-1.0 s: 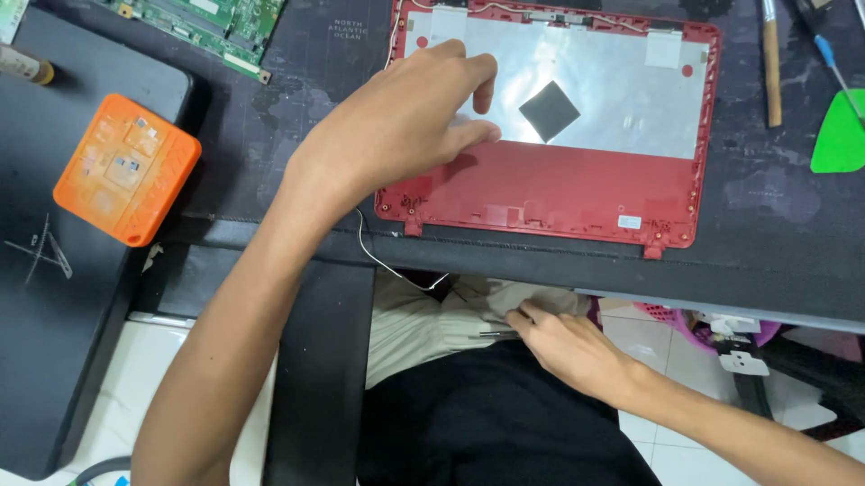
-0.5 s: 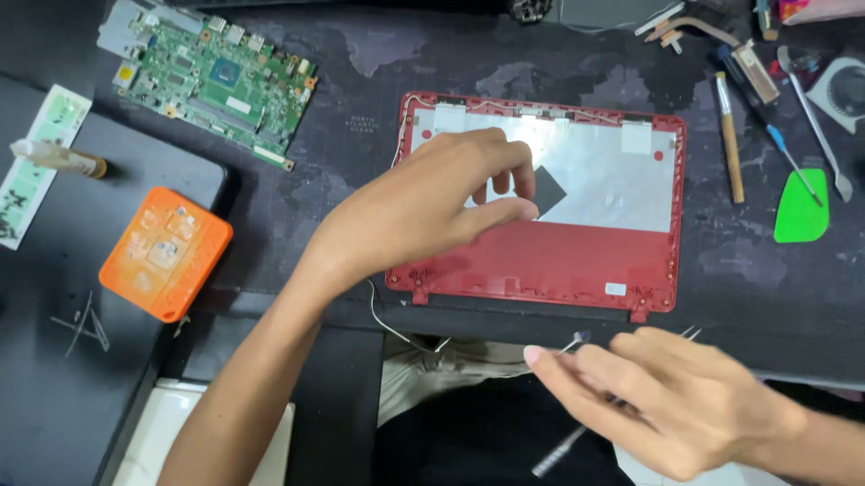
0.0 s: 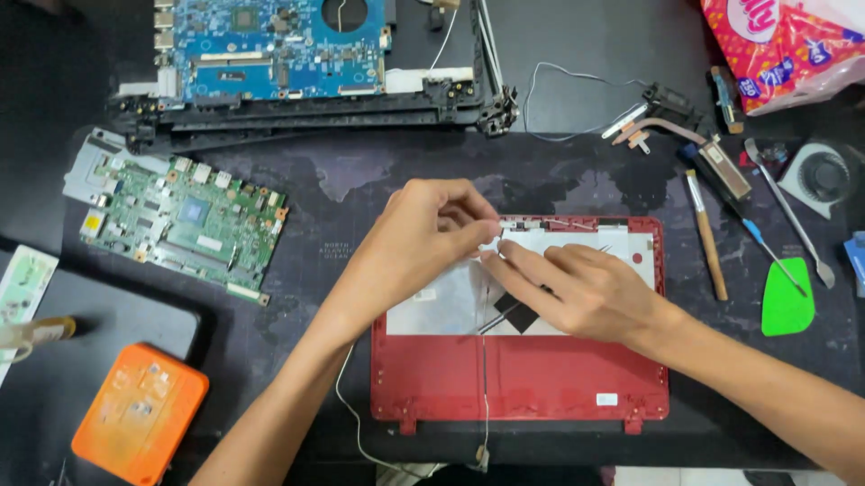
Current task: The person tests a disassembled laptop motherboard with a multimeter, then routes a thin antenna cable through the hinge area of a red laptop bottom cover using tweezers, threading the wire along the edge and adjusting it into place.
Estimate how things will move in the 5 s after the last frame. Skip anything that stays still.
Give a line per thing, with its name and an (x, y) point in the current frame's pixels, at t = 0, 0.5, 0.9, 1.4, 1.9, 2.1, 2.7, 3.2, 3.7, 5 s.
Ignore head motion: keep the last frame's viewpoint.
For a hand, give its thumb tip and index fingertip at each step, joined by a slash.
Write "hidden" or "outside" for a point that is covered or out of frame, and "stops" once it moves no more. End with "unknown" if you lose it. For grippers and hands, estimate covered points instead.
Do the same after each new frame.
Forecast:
thin black precision screwdriver: (535, 296) (543, 287) (547, 290) (546, 281) (541, 281) (537, 267) (534, 269) (532, 270) (533, 270) (575, 174)
thin gray cable with connector: (484, 358) (496, 334) (505, 323) (511, 322) (507, 320) (506, 315) (509, 313) (507, 313) (510, 314) (523, 319)
left hand: (492, 224)/(491, 220) (489, 228)/(494, 221) (486, 230)/(492, 228) (485, 226)/(479, 226) (478, 222)/(478, 225) (478, 218)/(475, 222) (481, 222)/(473, 215) (481, 221)/(476, 217) (481, 224)/(476, 216) (482, 232)/(477, 225)
right hand: (538, 281)/(495, 253) (540, 260)/(499, 240) (529, 261)/(502, 242) (529, 265)/(515, 239) (530, 263)/(522, 239) (525, 246)/(520, 225) (523, 253)/(518, 228) (521, 257)/(519, 231) (527, 260)/(517, 229) (562, 200)/(541, 172)

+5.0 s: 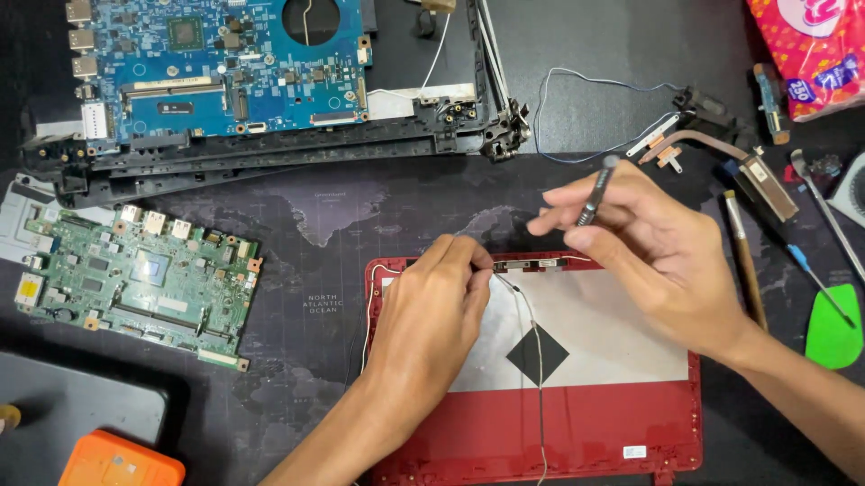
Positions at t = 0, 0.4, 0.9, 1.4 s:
thin black precision screwdriver: (592, 205) (586, 226) (577, 252) (558, 261)
right hand: (578, 236)/(551, 204) (555, 248)/(557, 230) (548, 268)/(549, 251) (531, 271)/(532, 254)

